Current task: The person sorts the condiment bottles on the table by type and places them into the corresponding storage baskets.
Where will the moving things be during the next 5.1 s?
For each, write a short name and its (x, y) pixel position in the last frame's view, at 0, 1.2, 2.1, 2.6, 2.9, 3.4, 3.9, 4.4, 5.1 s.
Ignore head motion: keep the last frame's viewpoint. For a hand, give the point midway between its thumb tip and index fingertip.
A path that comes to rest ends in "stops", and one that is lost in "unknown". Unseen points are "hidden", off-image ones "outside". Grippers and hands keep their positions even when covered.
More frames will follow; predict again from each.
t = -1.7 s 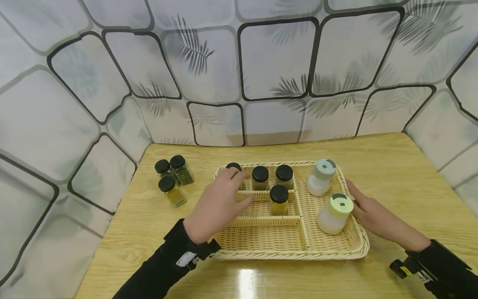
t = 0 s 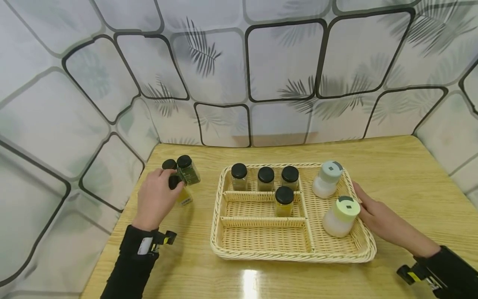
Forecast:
black-lidded jar of yellow spice: (181, 190) (182, 190) (193, 183) (207, 180) (219, 181) (238, 187) (249, 197) (250, 200) (249, 201)
left hand: (179, 178) (181, 179) (193, 171) (208, 169) (220, 171) (242, 180) (253, 188) (253, 193) (252, 194)

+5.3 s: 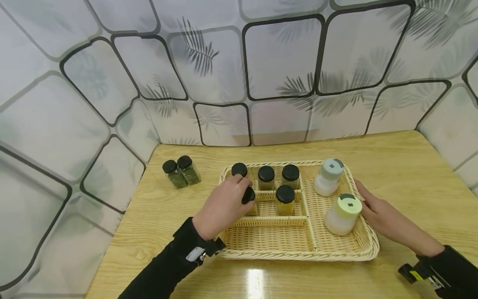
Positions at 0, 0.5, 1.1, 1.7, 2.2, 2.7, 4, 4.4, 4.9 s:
left hand: (252, 193) (251, 191) (221, 170) (196, 161) (188, 156) (187, 160) (187, 162) (187, 158) (193, 156)

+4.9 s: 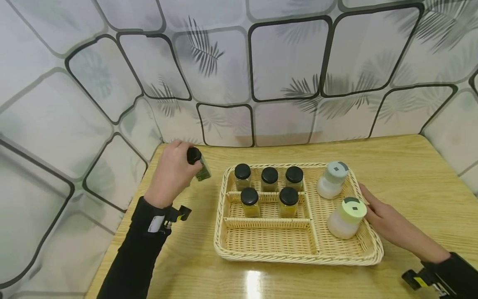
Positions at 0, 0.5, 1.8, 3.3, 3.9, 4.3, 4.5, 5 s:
black-lidded jar of green herbs: (199, 164) (212, 169) (277, 212) (298, 237) (299, 236) (299, 235) (298, 235) (294, 235)
left hand: (197, 155) (211, 161) (282, 205) (299, 233) (301, 232) (302, 230) (302, 230) (284, 209)

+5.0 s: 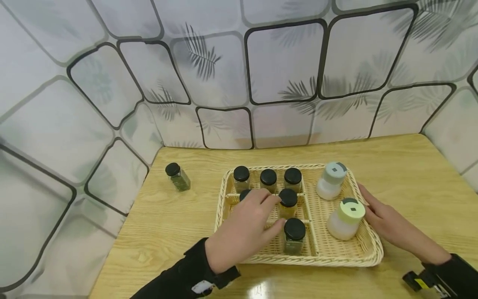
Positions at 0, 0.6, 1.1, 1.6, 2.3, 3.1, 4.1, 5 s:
left hand: (282, 210) (234, 187) (213, 178) (198, 173) (183, 169) (178, 164) (176, 169) (183, 169)

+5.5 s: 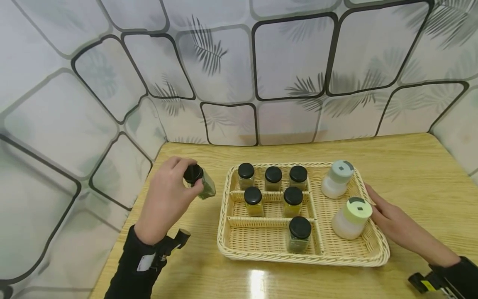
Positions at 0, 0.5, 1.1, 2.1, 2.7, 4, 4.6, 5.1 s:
black-lidded jar of green herbs: (200, 181) (212, 189) (229, 203) (250, 228) (250, 232) (252, 229) (252, 196) (252, 196)
left hand: (198, 172) (209, 180) (227, 194) (249, 220) (252, 225) (259, 221) (237, 197) (228, 193)

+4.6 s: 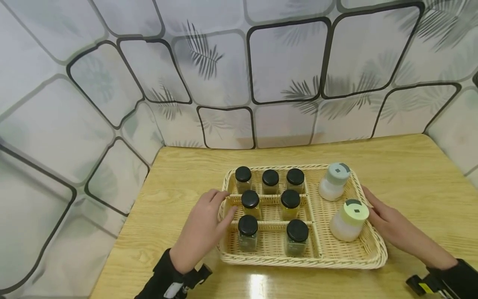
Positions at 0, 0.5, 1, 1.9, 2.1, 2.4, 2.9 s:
woven divided storage basket: (300, 217) (300, 217) (300, 217) (296, 198) (295, 193) (294, 187) (292, 180)
left hand: (234, 201) (226, 197) (225, 194) (226, 179) (227, 174) (227, 170) (228, 163)
right hand: (359, 192) (359, 193) (359, 191) (350, 175) (348, 170) unknown

